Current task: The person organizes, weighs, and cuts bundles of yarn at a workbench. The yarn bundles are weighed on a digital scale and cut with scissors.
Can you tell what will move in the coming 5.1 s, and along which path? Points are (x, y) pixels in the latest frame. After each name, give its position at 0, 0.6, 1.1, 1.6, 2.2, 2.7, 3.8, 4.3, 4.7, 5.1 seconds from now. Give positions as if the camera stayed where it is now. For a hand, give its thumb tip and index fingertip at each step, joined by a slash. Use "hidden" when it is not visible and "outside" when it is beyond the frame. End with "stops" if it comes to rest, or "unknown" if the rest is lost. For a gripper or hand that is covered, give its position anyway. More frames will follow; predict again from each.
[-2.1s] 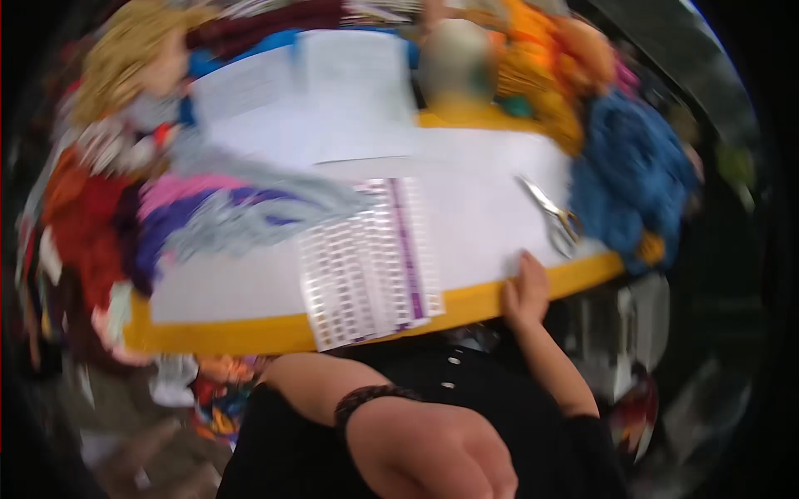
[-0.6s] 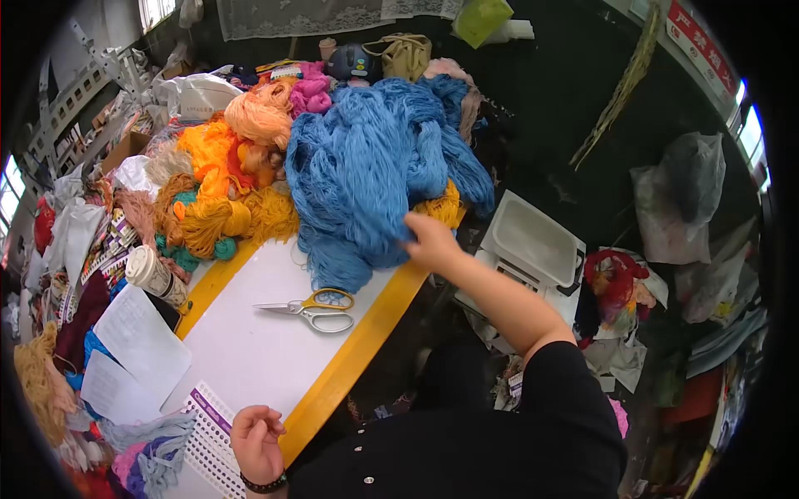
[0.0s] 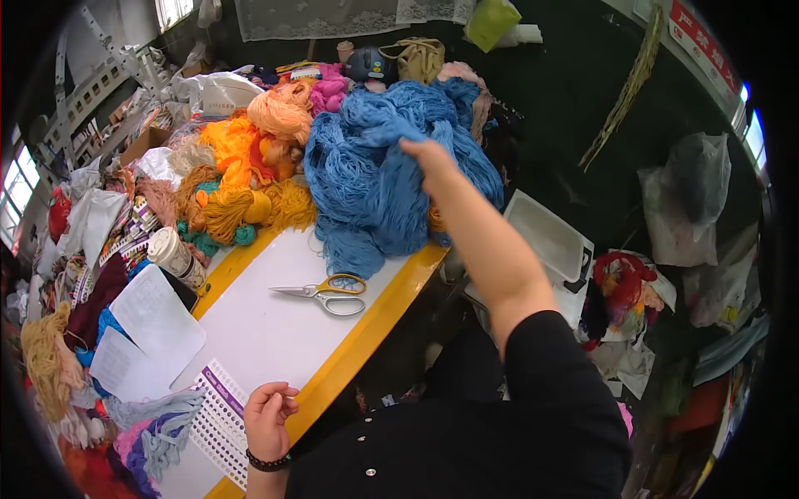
blue yarn skein: (399, 181) (456, 337) (464, 379) (464, 392) (430, 340) (397, 275) (379, 344) (411, 376) (449, 377) (480, 402)
left hand: (275, 395)/(282, 385) (425, 403)/(397, 335) (399, 418)/(389, 355) (411, 382)/(418, 344) (392, 272)/(429, 265) (200, 237)/(249, 173) (301, 329)/(333, 296) (255, 330)/(245, 301) (335, 380)/(316, 351) (414, 426)/(424, 381)
right hand: (398, 146)/(399, 141) (514, 275)/(496, 225) (503, 338)/(477, 321) (517, 364)/(498, 341) (490, 371)/(481, 363) (433, 344)/(422, 346) (459, 345)/(469, 321) (504, 340)/(515, 308) (544, 321)/(533, 286) (474, 350)/(420, 338)

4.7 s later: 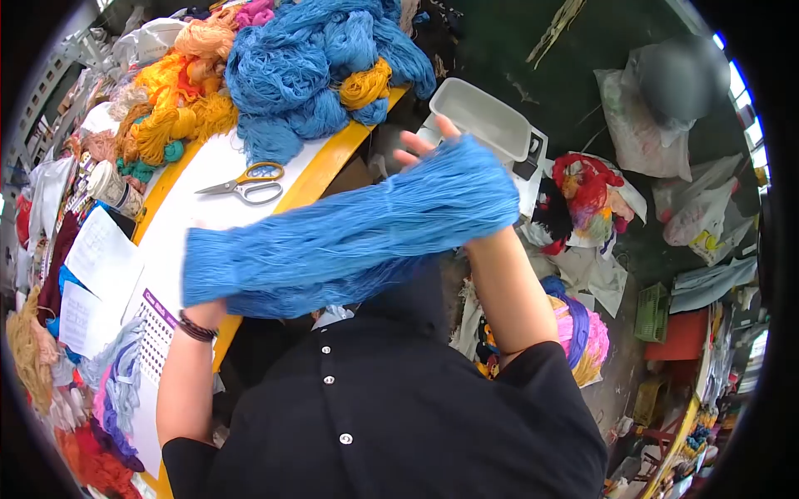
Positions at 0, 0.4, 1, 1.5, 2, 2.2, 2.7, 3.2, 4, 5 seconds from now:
blue yarn skein: (350, 235) (353, 230) (267, 289) (231, 300) (283, 234) (352, 167) (344, 271) (327, 272) (329, 271) (265, 289)
scissors with yellow and silver handles: (241, 186) (241, 186) (241, 186) (249, 198) (405, 207) (485, 242) (479, 289) (464, 306) (459, 307) (356, 269)
left hand: (234, 254)/(222, 232) (285, 276)/(306, 228) (274, 302)/(295, 292) (213, 310)/(250, 281) (272, 258)/(311, 177) (308, 167)/(366, 40) (202, 257)/(221, 225) (176, 277)/(189, 255) (178, 275)/(192, 254) (183, 290)/(195, 244)
right hand: (451, 151)/(439, 121) (320, 147)/(271, 153) (310, 219)/(322, 220) (274, 210)/(273, 204) (402, 247)/(400, 234) (463, 263)/(469, 262) (471, 303)/(474, 306) (471, 307)/(464, 328) (467, 305)/(458, 328) (361, 289)/(371, 294)

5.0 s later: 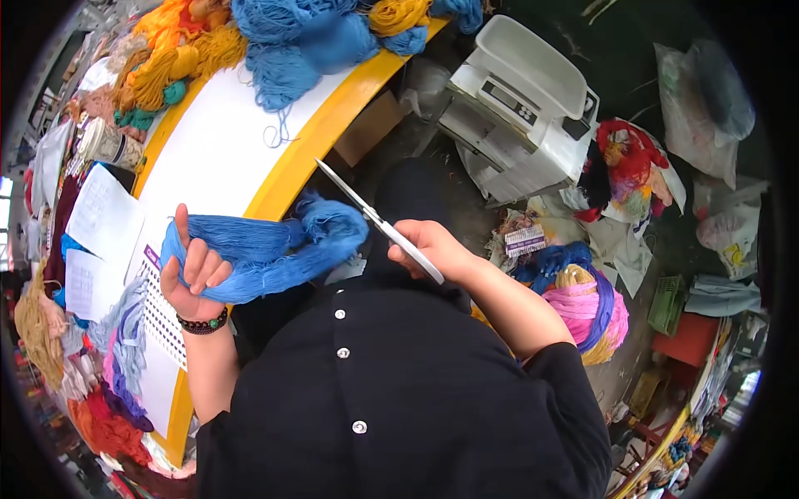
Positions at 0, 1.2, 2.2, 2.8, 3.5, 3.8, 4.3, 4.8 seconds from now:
blue yarn skein: (268, 253) (228, 295) (210, 301) (196, 296) (276, 191) (277, 215) (256, 264) (227, 270)
scissors with yellow and silver handles: (381, 225) (250, 286) (208, 311) (196, 296) (365, 243) (321, 218) (254, 272) (211, 280)
left hand: (169, 263)/(182, 204) (137, 316)/(136, 289) (130, 316)/(128, 289) (124, 303)/(123, 271) (248, 186)/(258, 199) (255, 234)/(263, 237) (262, 277)/(272, 284) (237, 280)/(234, 292)
right hand: (385, 253)/(397, 259) (293, 287)/(320, 291) (259, 318)/(290, 309) (260, 302)/(282, 298) (391, 268)/(360, 270) (332, 233)/(319, 257) (312, 275)/(335, 283) (262, 282)/(295, 283)

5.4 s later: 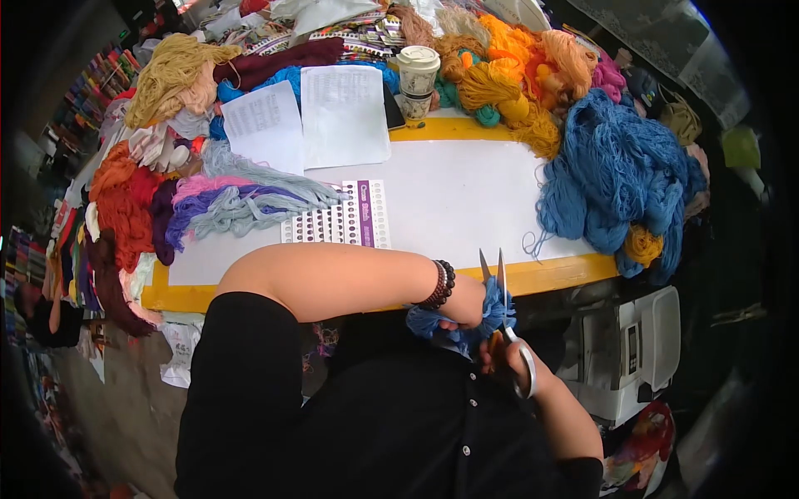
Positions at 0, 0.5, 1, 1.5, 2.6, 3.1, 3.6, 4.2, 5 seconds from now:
blue yarn skein: (468, 318) (473, 312) (504, 240) (530, 205) (561, 416) (571, 401) (582, 391) (582, 378) (578, 383)
scissors with yellow and silver handles: (506, 324) (529, 304) (516, 245) (504, 204) stops
left hand: (468, 323)/(455, 326) (474, 316)/(469, 321) (553, 174)/(545, 195) outside (540, 394)/(528, 395) (530, 291)/(533, 296) (547, 386)/(551, 375) (521, 339)/(524, 332) (510, 309)/(489, 308)
right hand: (516, 349)/(492, 357) (514, 319)/(520, 334) (513, 224)/(521, 227) (548, 342)/(484, 353) (572, 475)/(536, 468) (630, 436)/(616, 416) (632, 421)/(612, 395) (663, 423)/(650, 407) (680, 437)/(676, 421)

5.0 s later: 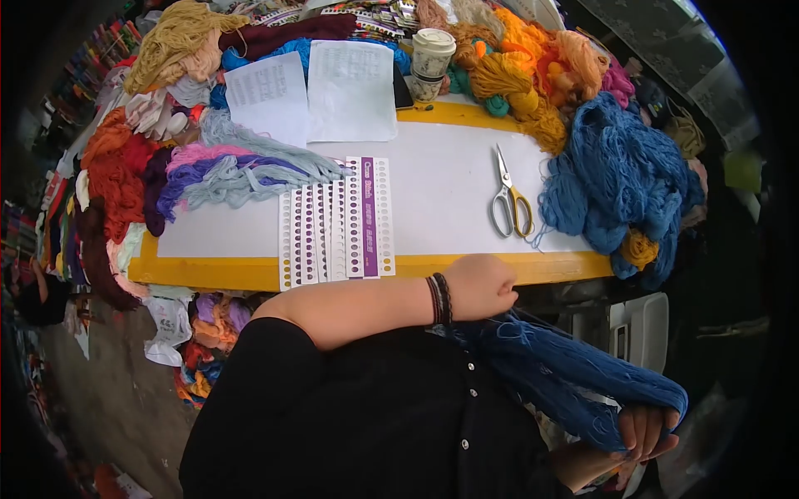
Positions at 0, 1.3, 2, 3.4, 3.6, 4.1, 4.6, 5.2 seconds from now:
blue yarn skein: (581, 374) (587, 346) (619, 335) (565, 350) (535, 338) (496, 298) (517, 281) (679, 400)
scissors with yellow and silver handles: (508, 192) (508, 192) (508, 192) (508, 192) (508, 192) (508, 190) (529, 225) (600, 431)
left hand: (514, 297)/(493, 294) (491, 263)/(502, 256) (467, 211)/(477, 213) (539, 406)/(532, 406) (537, 378)/(531, 386) (516, 335)/(514, 344) (541, 319)/(555, 310) (698, 421)/(722, 360)
right hand: (674, 434)/(672, 418) (677, 412)/(669, 395) (689, 404)/(691, 382) (597, 331)/(560, 312) (565, 297)/(549, 314) (516, 215)/(528, 210) (529, 248)/(525, 249) (580, 428)/(585, 432)

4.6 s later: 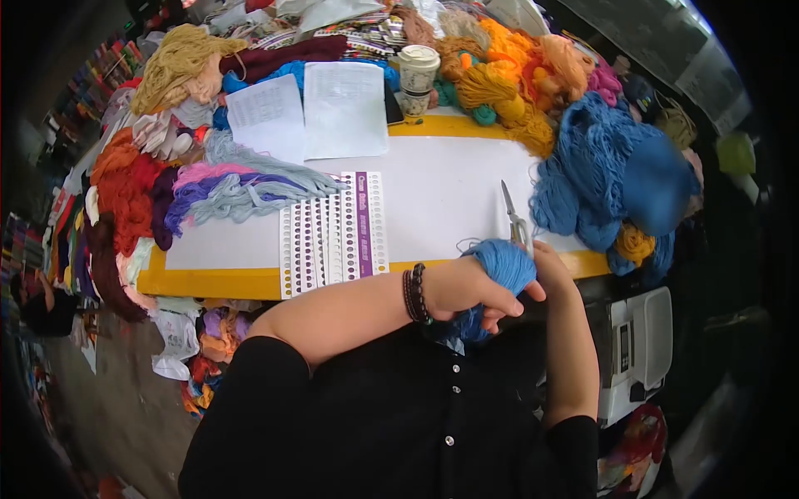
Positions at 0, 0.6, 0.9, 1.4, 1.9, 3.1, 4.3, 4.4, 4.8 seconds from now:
blue yarn skein: (497, 274) (676, 382) (527, 357) (498, 338) (499, 336) (512, 341) (600, 278) (612, 273) (627, 283)
scissors with yellow and silver handles: (518, 227) (606, 430) (582, 434) (547, 407) (560, 406) (531, 258) stops
left hand: (522, 309)/(539, 301) (694, 397)/(718, 333) (479, 302)/(486, 316) (436, 284)/(439, 298) (436, 281)/(443, 294) (450, 338)/(447, 344) (673, 245)/(678, 235) (689, 247)/(693, 235) (711, 253)/(713, 237)
right hand: (519, 249)/(516, 250) (584, 427)/(591, 431) (557, 439)/(564, 438) (540, 413)/(528, 421) (554, 412)/(536, 419) (549, 279)/(553, 274) (519, 357)/(527, 343) (523, 350)/(534, 333) (539, 359)/(554, 339)

